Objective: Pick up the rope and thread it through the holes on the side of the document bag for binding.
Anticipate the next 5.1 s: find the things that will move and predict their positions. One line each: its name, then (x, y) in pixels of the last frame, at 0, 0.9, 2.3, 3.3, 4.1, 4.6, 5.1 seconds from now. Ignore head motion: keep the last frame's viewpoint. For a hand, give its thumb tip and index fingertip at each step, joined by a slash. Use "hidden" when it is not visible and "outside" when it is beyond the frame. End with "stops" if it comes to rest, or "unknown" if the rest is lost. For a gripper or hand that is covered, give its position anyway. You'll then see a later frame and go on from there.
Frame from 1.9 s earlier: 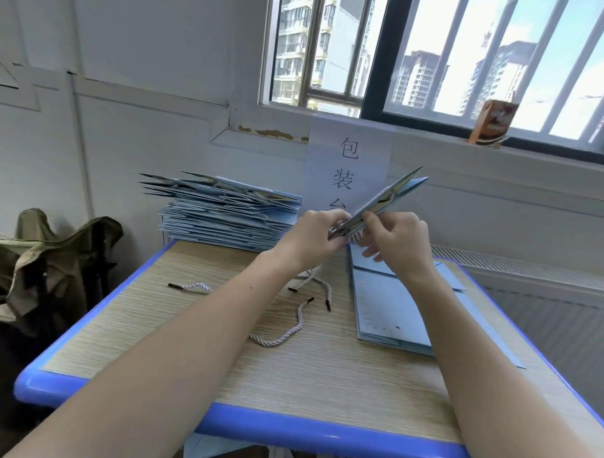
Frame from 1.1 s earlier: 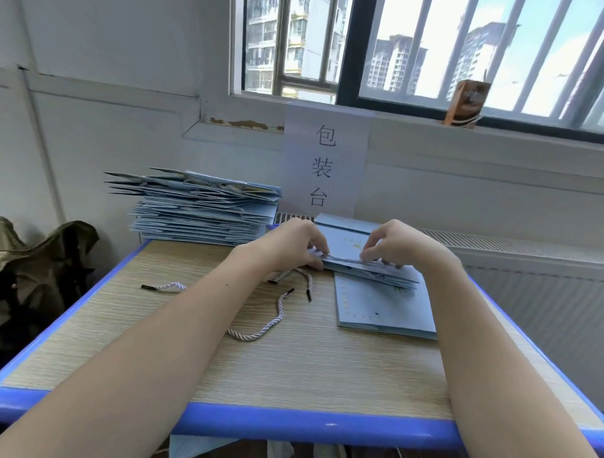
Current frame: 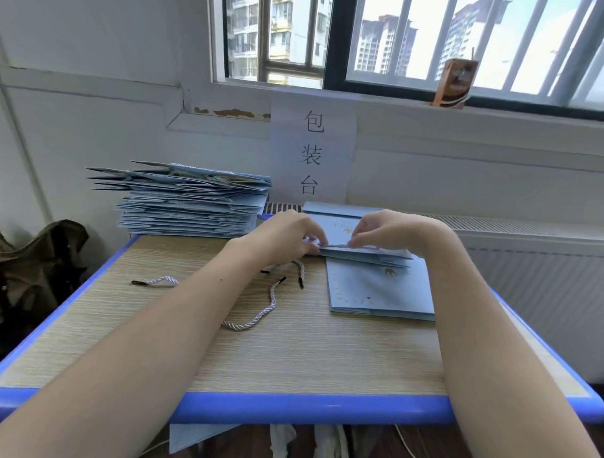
light blue paper bag: (342, 230) (356, 215) (215, 161) (206, 160) stops
light blue paper bag: (379, 287) (379, 287) (379, 287) (379, 287) (379, 287) (379, 287) (333, 266)
white braided rope with black tips: (296, 265) (296, 265) (296, 265) (310, 242) (329, 236) stops
left hand: (319, 246)/(327, 243) (316, 244)/(324, 221) (213, 158)/(225, 176) (300, 226)/(301, 231) (314, 222)/(308, 223) (307, 232)/(309, 235) (306, 233)/(307, 235)
right hand: (351, 246)/(356, 242) (381, 220)/(385, 221) (298, 200)/(290, 220) (327, 215)/(323, 215) (355, 235)/(347, 232) (349, 226)/(348, 231) (344, 236)/(345, 247)

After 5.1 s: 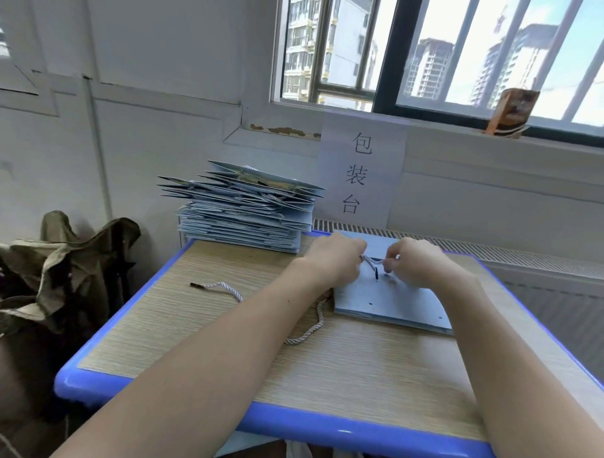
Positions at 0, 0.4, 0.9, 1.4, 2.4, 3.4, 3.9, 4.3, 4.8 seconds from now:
light blue paper bag: (389, 291) (386, 273) (397, 277) (391, 270) (391, 271) (384, 259) (382, 248) (388, 259) (397, 245)
white braided rope with black tips: (370, 261) (372, 254) (374, 271) (380, 300) (377, 318) (371, 306) (373, 296) (364, 288) (360, 266)
left hand: (352, 253)/(352, 254) (364, 255)/(355, 264) (374, 279)/(369, 276) (363, 236)/(356, 235) (357, 270)/(343, 275) (347, 246)/(349, 247) (353, 227)/(353, 234) (360, 229)/(358, 232) (334, 254)/(338, 258)
right hand: (390, 260)/(390, 270) (383, 245)/(382, 254) (382, 249)/(383, 256) (394, 224)/(383, 219) (361, 268)/(358, 270) (367, 247)/(362, 244) (372, 233)/(373, 230) (363, 246)/(372, 238) (368, 246)/(381, 281)

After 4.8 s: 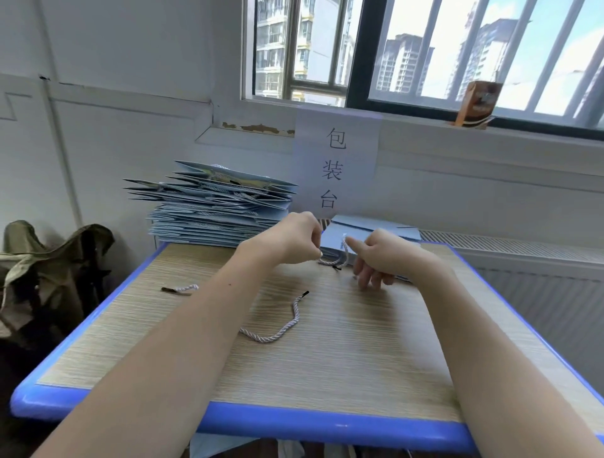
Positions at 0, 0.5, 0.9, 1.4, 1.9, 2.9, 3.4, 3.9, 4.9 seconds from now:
light blue paper bag: (366, 241) (366, 241) (378, 248) (374, 251) (365, 247) (361, 247) (353, 230) (353, 231) (360, 238)
white braided rope with black tips: (336, 261) (331, 266) (372, 229) (372, 228) (366, 265) (365, 238) (383, 237) (381, 237) (341, 252)
left hand: (310, 250)/(314, 254) (323, 236)/(332, 236) (346, 247)/(354, 243) (358, 259)/(344, 257) (356, 254)/(351, 260) (342, 231)/(346, 236) (331, 224)/(311, 215) (320, 224)/(319, 223) (346, 235)/(347, 233)
right hand: (343, 241)/(358, 275) (337, 274)/(346, 268) (387, 230)/(391, 236) (406, 215)/(397, 218) (383, 265)/(378, 266) (377, 250)/(375, 251) (388, 229)/(386, 238) (382, 231)/(382, 239) (376, 237)/(378, 246)

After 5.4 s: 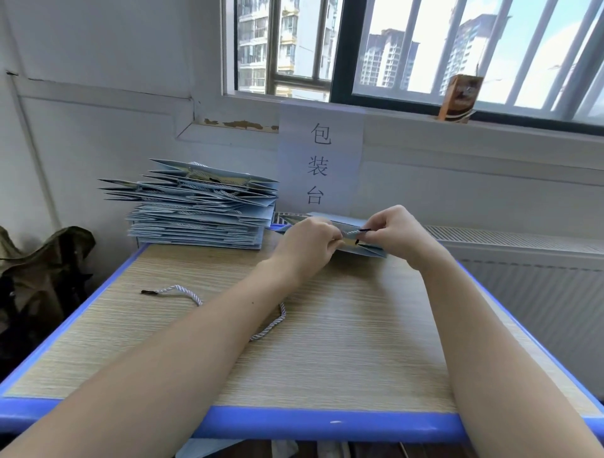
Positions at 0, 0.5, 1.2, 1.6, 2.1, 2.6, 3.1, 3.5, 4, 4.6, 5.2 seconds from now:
light blue paper bag: (347, 234) (340, 235) (337, 236) (343, 234) (343, 237) (340, 236) (337, 238) (344, 239) (346, 238) (340, 234) (332, 182)
white braided rope with black tips: (353, 232) (347, 245) (349, 235) (347, 238) (334, 249) (333, 246) (332, 251) (342, 256) hidden hidden hidden
white braided rope with black tips: (259, 336) (259, 336) (259, 336) (259, 336) (259, 336) (259, 336) (259, 336) (259, 336) (259, 336) (313, 276) (323, 261)
left hand: (342, 240)/(340, 240) (336, 240)/(335, 246) (345, 236)/(343, 235) (333, 243)/(339, 241) (319, 247)/(326, 249) (308, 245)/(317, 247) (328, 238)/(323, 219) (328, 257)/(325, 243) (303, 219)/(315, 216) (331, 251)/(327, 239) (314, 200)/(314, 210)
right hand: (356, 236)/(360, 242) (351, 236)/(354, 245) (349, 234)/(350, 242) (354, 233)/(353, 237) (354, 236)/(352, 238) (354, 237)/(350, 233) (351, 245)/(347, 243) (363, 269)/(354, 257) (295, 301)/(286, 286) (354, 258)/(355, 263) (349, 209)/(345, 220)

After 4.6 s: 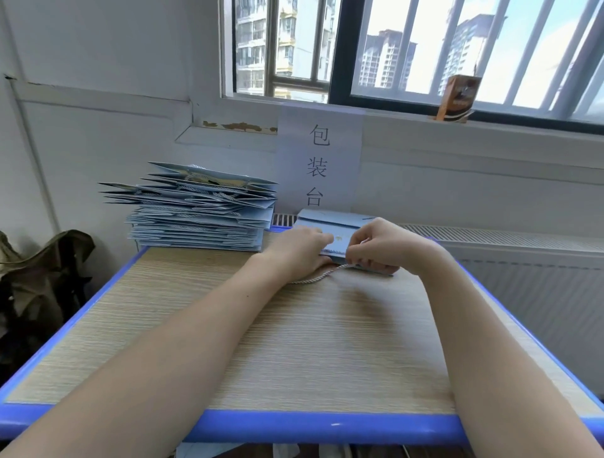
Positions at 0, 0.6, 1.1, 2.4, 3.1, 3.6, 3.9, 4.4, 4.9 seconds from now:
light blue paper bag: (340, 235) (331, 183) (380, 282) (376, 285) (373, 284) (383, 300) (391, 293) stops
white braided rope with black tips: (313, 279) (324, 263) (314, 282) (385, 301) (388, 303) (384, 309) (379, 296) (371, 285) (368, 267)
left hand: (331, 253)/(327, 241) (314, 202)/(314, 212) (337, 253)/(324, 241) (327, 245)/(331, 229) (335, 230)/(332, 226) (317, 249)/(327, 250) (303, 234)/(315, 233) (313, 248)/(320, 248) (321, 274)/(319, 275)
right hand: (354, 259)/(355, 264) (349, 211)/(345, 222) (350, 250)/(356, 252) (349, 224)/(338, 228) (327, 207)/(336, 220) (339, 241)/(344, 241) (354, 236)/(357, 239) (342, 253)/(360, 258) (358, 253)/(378, 262)

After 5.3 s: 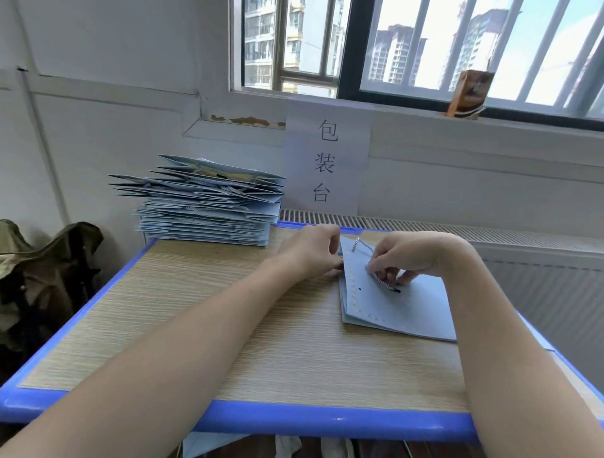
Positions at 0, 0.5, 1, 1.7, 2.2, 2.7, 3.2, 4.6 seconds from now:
light blue paper bag: (401, 297) (399, 294) (394, 284) (375, 248) (357, 172) (354, 199) (350, 187) (333, 167)
white braided rope with black tips: (372, 260) (364, 250) (362, 237) (345, 211) (365, 156) (355, 214) (362, 194) (348, 172)
left hand: (339, 258)/(331, 253) (339, 261)/(336, 262) (337, 260)/(335, 256) (338, 233)/(331, 221) (348, 207)/(363, 179) (309, 232)/(334, 211) (313, 218)/(322, 223) (325, 204)/(339, 202)
right hand: (371, 270)/(376, 277) (360, 266)/(368, 265) (363, 243)/(367, 250) (359, 229)/(361, 230) (364, 188)/(364, 189) (347, 223)/(343, 219) (355, 200)/(353, 204) (341, 206)/(341, 209)

